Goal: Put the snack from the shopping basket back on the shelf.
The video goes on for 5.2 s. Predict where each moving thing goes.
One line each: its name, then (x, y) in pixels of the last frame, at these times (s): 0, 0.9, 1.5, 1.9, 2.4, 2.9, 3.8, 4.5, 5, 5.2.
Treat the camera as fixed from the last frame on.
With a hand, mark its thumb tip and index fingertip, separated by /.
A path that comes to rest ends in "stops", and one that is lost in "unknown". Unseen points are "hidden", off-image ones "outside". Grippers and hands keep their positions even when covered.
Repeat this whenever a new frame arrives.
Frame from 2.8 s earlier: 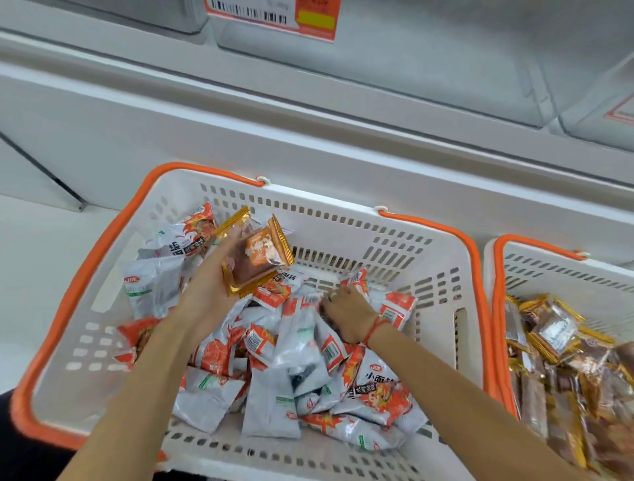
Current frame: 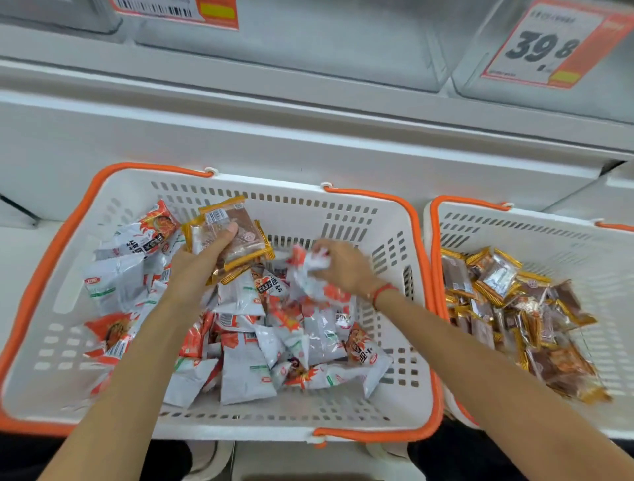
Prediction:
bunch of gold-edged brown snack packets: (228, 238) (560, 198) (501, 298) stops
white shopping basket with orange handles: (233, 303) (233, 303) (233, 303) (233, 303) (233, 303) (265, 301) (240, 320) (239, 327) (255, 316) (255, 316)
left hand: (236, 227)/(232, 238) (596, 212)/(559, 207) (321, 359)/(308, 310) (268, 339)/(267, 293) (297, 348)/(295, 303) (61, 261)/(55, 270) (49, 258)/(53, 275) (49, 260)/(47, 275) (218, 325)/(219, 282) (198, 300)/(197, 292)
right hand: (311, 275)/(311, 264) outside/(607, 215) (361, 307)/(350, 284) (321, 341)/(301, 315) (343, 286)/(337, 270) (127, 331)/(123, 282) (189, 292)/(172, 272) (296, 335)/(275, 301) (280, 336)/(288, 315) (286, 328)/(295, 317)

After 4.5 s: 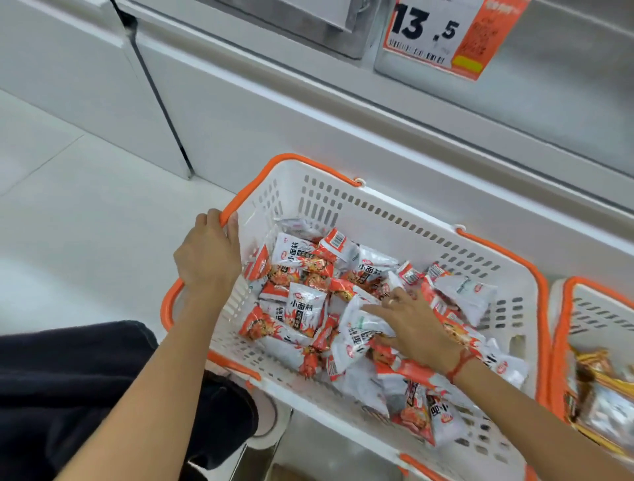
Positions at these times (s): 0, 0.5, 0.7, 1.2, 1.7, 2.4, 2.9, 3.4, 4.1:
white shopping basket with orange handles: (362, 327) (363, 323) (363, 323) (363, 323) (363, 295) (365, 317) (360, 321) (359, 303) (366, 313)
left hand: (228, 213)/(216, 223) (312, 315)/(323, 277) (303, 286)/(303, 278) (302, 342)/(310, 335) (244, 209)/(232, 193) (241, 213)/(229, 203) (243, 213)/(230, 202) (239, 211)/(229, 200) (291, 203)/(279, 184)
right hand: (376, 354)/(367, 314) (370, 349)/(374, 332) (376, 344)/(379, 337) (366, 325)/(366, 312) (274, 259)/(299, 211) (364, 320)/(328, 304) (318, 273)/(315, 275) (316, 276)/(311, 256) (312, 210)/(298, 209)

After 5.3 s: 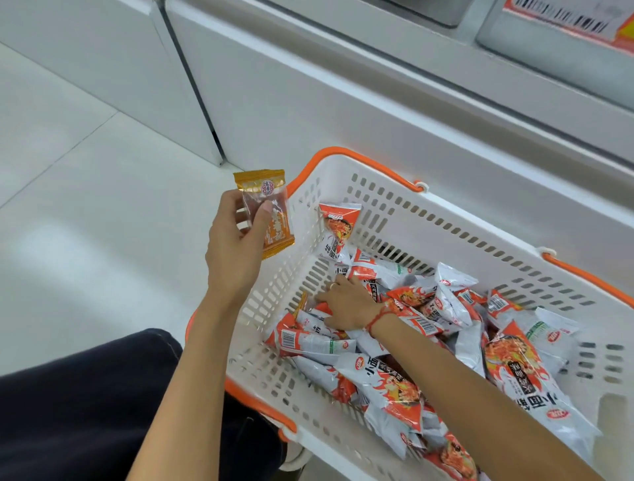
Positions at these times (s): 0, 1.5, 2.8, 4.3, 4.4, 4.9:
gold-edged brown snack packet: (266, 211) (449, 319) (502, 317) outside outside outside
left hand: (264, 199)/(257, 193) (337, 300)/(346, 274) (311, 354)/(325, 327) (537, 445)/(552, 375) (508, 432)/(516, 372) (344, 312)/(371, 279)
right hand: (323, 316)/(317, 295) (468, 306)/(460, 292) (532, 304)/(511, 296) outside outside outside

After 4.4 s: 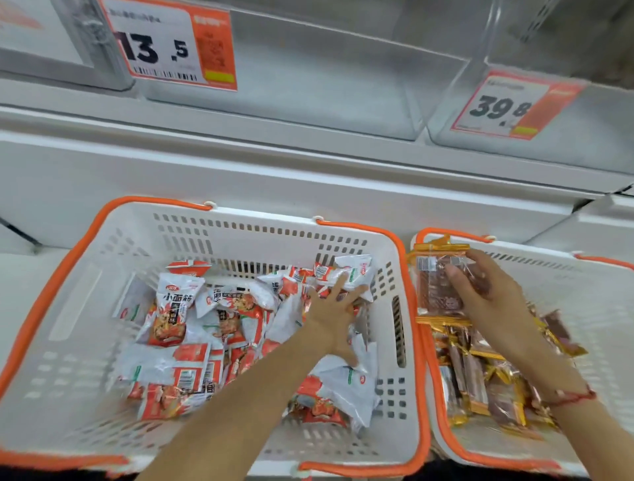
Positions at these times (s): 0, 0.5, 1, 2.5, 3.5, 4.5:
gold-edged brown snack packet: (444, 284) (415, 271) hidden (495, 334) stops
left hand: (356, 363)/(355, 315) (192, 336)/(208, 296) (261, 311)/(268, 266) (219, 311)/(248, 297) (331, 372)/(338, 315) (182, 338)/(190, 296)
right hand: (447, 268)/(453, 248) (421, 263)/(425, 240) (452, 297)/(460, 273) (317, 303)/(323, 277) (392, 309)/(389, 274) (259, 374)/(252, 348)

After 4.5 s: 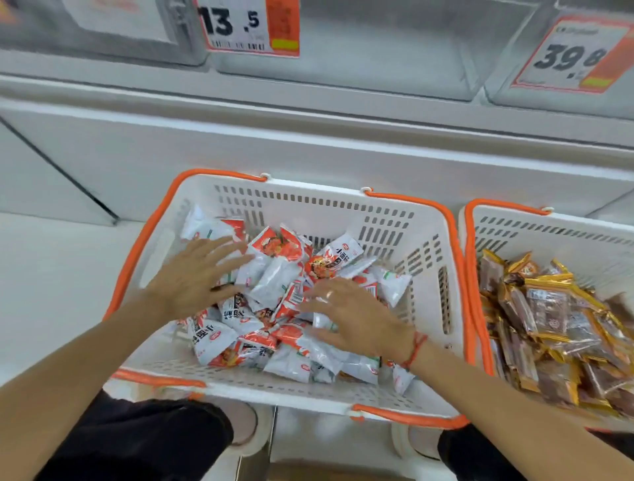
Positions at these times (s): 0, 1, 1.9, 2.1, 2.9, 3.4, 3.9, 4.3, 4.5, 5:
white and orange snack packet: hidden hidden hidden hidden hidden hidden (352, 252) (316, 243) (286, 235) (260, 252)
left hand: (241, 294)/(246, 259) (215, 294)/(231, 271) (216, 264)/(227, 248) (210, 258)/(218, 222) (272, 304)/(281, 272) (240, 267)/(243, 243) (351, 271)/(342, 239) (299, 204)/(294, 206) (283, 226)/(288, 233) (256, 233)/(252, 239)
right hand: (310, 327)/(302, 305) (374, 275)/(358, 264) (354, 299)/(349, 286) (321, 274)/(311, 258) (374, 273)/(355, 259) (353, 295)/(361, 265) (362, 237)/(356, 225) (327, 232)/(326, 250) (314, 226)/(318, 258) (372, 288)/(376, 283)

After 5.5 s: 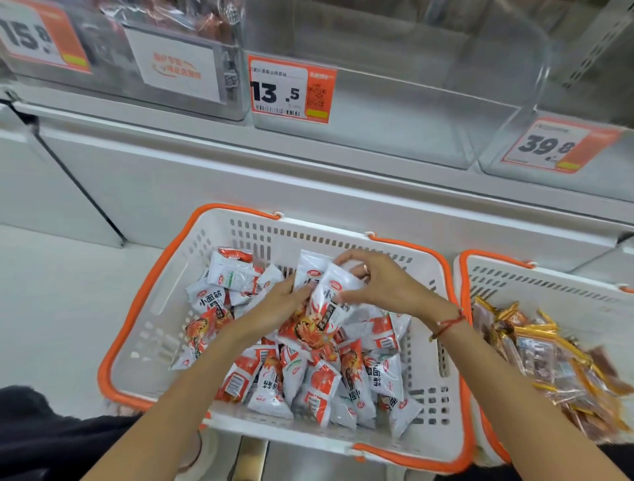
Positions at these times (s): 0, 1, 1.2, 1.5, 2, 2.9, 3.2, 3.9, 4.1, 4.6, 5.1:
white and orange snack packet: (307, 283) (278, 287) (270, 287) (283, 287) (280, 255) (333, 97) outside (310, 16) (312, 29) (313, 21) (313, 23)
white and orange snack packet: hidden (359, 356) (376, 299) (349, 241) (307, 253) hidden hidden hidden hidden hidden hidden
left hand: (316, 276)/(318, 269) (270, 263)/(278, 286) (267, 265)/(278, 281) (281, 257)/(273, 277) (297, 234)/(315, 245) outside/(338, 29) outside (256, 18)/outside (256, 23)/outside (259, 21)/outside (259, 21)/outside
right hand: (334, 297)/(330, 271) (355, 346)/(359, 323) (372, 282)/(376, 275) (361, 255)/(361, 250) (317, 272)/(320, 272) (306, 120)/(317, 94) outside (295, 22)/(306, 21) (298, 32)/(322, 29) (302, 28)/(318, 21) (310, 30)/(326, 11)

